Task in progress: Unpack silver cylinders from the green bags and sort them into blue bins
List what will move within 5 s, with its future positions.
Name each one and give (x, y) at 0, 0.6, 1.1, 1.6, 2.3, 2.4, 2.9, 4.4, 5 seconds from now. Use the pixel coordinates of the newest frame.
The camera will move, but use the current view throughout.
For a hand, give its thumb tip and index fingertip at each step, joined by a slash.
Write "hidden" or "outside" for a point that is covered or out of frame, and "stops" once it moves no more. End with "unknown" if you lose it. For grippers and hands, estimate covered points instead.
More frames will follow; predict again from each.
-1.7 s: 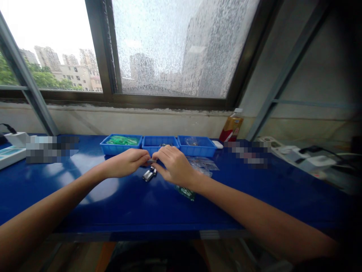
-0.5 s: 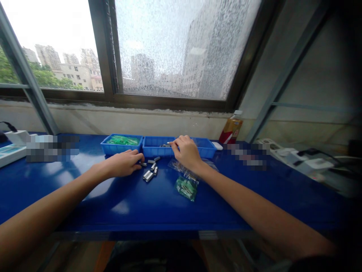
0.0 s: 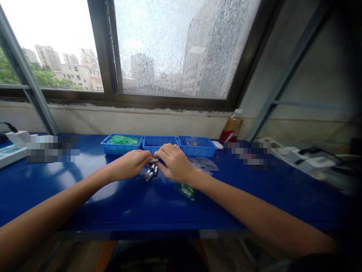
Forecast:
silver cylinder: (154, 160) (156, 154) (166, 143) hidden hidden hidden hidden hidden hidden
silver cylinder: hidden hidden hidden (146, 171) (154, 158) (154, 158) (158, 157) hidden hidden
silver cylinder: hidden hidden hidden (150, 175) (150, 175) (150, 175) (150, 175) (154, 159) (156, 154)
left hand: (151, 157)/(149, 164) (154, 156)/(156, 156) (151, 165)/(145, 166) (145, 170)/(143, 170) (152, 156)/(150, 165) (152, 155)/(152, 162) (156, 156)/(157, 150) (151, 156)/(150, 164) (154, 152)/(153, 158)
right hand: (155, 163)/(156, 158) (156, 159)/(159, 157) (167, 144)/(169, 147) (164, 148)/(167, 145) (156, 162)/(156, 159) (156, 160)/(157, 158) (160, 153)/(162, 158) (155, 162)/(154, 158) (156, 159)/(156, 153)

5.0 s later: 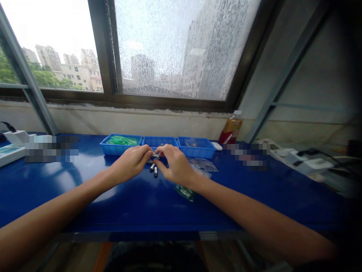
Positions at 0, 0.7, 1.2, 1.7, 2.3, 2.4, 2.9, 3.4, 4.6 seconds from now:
silver cylinder: hidden hidden hidden (157, 155) (157, 154) (158, 155) (165, 146) hidden hidden
left hand: (153, 153)/(152, 159) (153, 172)/(154, 172) (151, 164)/(160, 163) (155, 156)/(157, 155) (155, 157)/(156, 153) (155, 159)/(157, 154) (152, 162)/(152, 160) (152, 164)/(149, 163) (154, 155)/(153, 161)
right hand: (155, 160)/(155, 154) (169, 143)/(172, 146) (166, 148)/(167, 144) (159, 157)/(161, 158) (160, 156)/(162, 159) (161, 154)/(164, 161) (167, 147)/(169, 149) (166, 149)/(167, 147) (158, 159)/(158, 156)

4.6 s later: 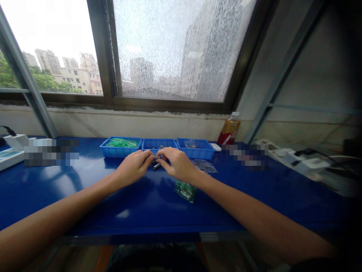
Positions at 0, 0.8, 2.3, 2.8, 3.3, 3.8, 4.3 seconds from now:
silver cylinder: (157, 166) (154, 160) (164, 145) hidden hidden hidden hidden
left hand: (154, 157)/(152, 163) (152, 156)/(149, 164) (157, 163)/(155, 159) (153, 156)/(151, 163) (158, 163)/(157, 160) (153, 156)/(151, 169) (159, 162)/(162, 147)
right hand: (158, 161)/(157, 157) (156, 162)/(157, 159) (165, 147)/(167, 147) (158, 162)/(158, 156) (160, 157)/(162, 160) (157, 160)/(157, 158) (174, 141)/(182, 147)

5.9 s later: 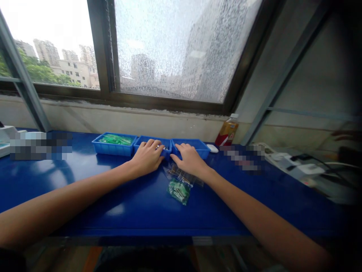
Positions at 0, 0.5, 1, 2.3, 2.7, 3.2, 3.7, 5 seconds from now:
green bag of cylinders: (179, 192) (179, 192) (179, 192) (164, 178) (163, 173) (165, 151) (165, 153) (203, 123)
small clear parts bag: hidden (169, 169) (163, 150) hidden hidden hidden hidden (152, 173)
left hand: (164, 156)/(164, 150) (166, 170)/(161, 168) (157, 157)/(159, 160) (157, 174)/(158, 172) (159, 168)/(160, 162) (159, 146)/(160, 156) (160, 160)/(166, 160) (150, 171)/(155, 155)
right hand: (172, 154)/(175, 148) (170, 155)/(167, 148) (165, 149)/(164, 160) (165, 167)/(165, 163) (160, 179)/(160, 166) (171, 157)/(169, 160) (169, 147)/(170, 155) (207, 129)/(205, 128)

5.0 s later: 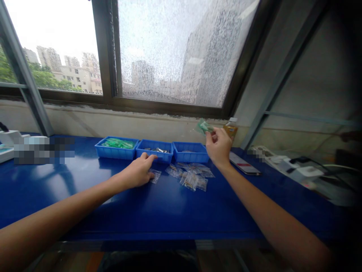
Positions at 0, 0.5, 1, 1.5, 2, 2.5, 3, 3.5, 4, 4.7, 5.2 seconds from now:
green bag of cylinders: (204, 127) (181, 132) (123, 143) hidden hidden hidden hidden hidden hidden hidden hidden
small clear parts bag: (154, 176) (165, 180) (147, 151) (165, 153) (163, 151) (192, 137) hidden hidden hidden hidden hidden
small clear parts bag: hidden hidden hidden hidden hidden (174, 173) (166, 173) (163, 154) (163, 152) hidden hidden
small clear parts bag: hidden hidden hidden hidden hidden hidden hidden hidden hidden (183, 171) (164, 153)
left hand: (153, 174)/(157, 159) (159, 175)/(165, 165) (147, 154)/(151, 154) (160, 154)/(164, 157) (158, 152)/(159, 153) (169, 184)/(175, 167) (166, 191)/(166, 184) (162, 153)/(162, 167) (162, 160)/(164, 162) (171, 193)/(176, 186) (161, 150)/(168, 162)
right hand: (207, 133)/(205, 132) (185, 135)/(182, 134) (144, 134)/(145, 138) (170, 148)/(170, 149) (165, 149)/(162, 155) (192, 136)/(192, 135) (168, 175)/(166, 168) (170, 159)/(166, 159) (165, 153)/(161, 158) (179, 169)/(178, 166) (173, 153)/(171, 156)

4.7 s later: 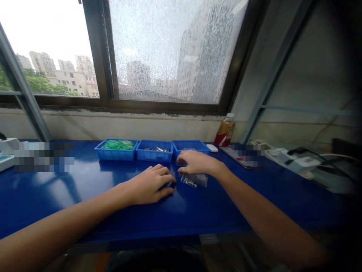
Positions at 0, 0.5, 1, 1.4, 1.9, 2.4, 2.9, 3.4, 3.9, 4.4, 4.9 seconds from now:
small clear parts bag: (184, 169) (163, 152) (162, 155) (160, 153) (178, 144) (187, 149) hidden hidden hidden hidden hidden
small clear parts bag: (189, 181) (189, 181) (189, 181) (189, 181) (189, 181) (189, 181) (188, 179) (167, 161) (164, 151) (167, 152) (164, 154)
left hand: (173, 191)/(177, 184) (160, 149)/(168, 161) (158, 156)/(159, 154) (158, 151)/(162, 158) (165, 166)/(166, 164) (171, 187)/(174, 180) (171, 186)/(175, 180) (166, 158)/(166, 170) (158, 149)/(157, 151) (164, 156)/(160, 161) (160, 156)/(160, 157)
right hand: (180, 167)/(179, 164) (172, 151)/(171, 154) (166, 148)/(166, 158) (165, 157)/(161, 159) (178, 144)/(175, 143) (190, 160)/(187, 150) (187, 176)/(184, 166) (171, 161)/(172, 162) (163, 157)/(166, 155) (165, 157)/(166, 161) (164, 158)/(166, 157)

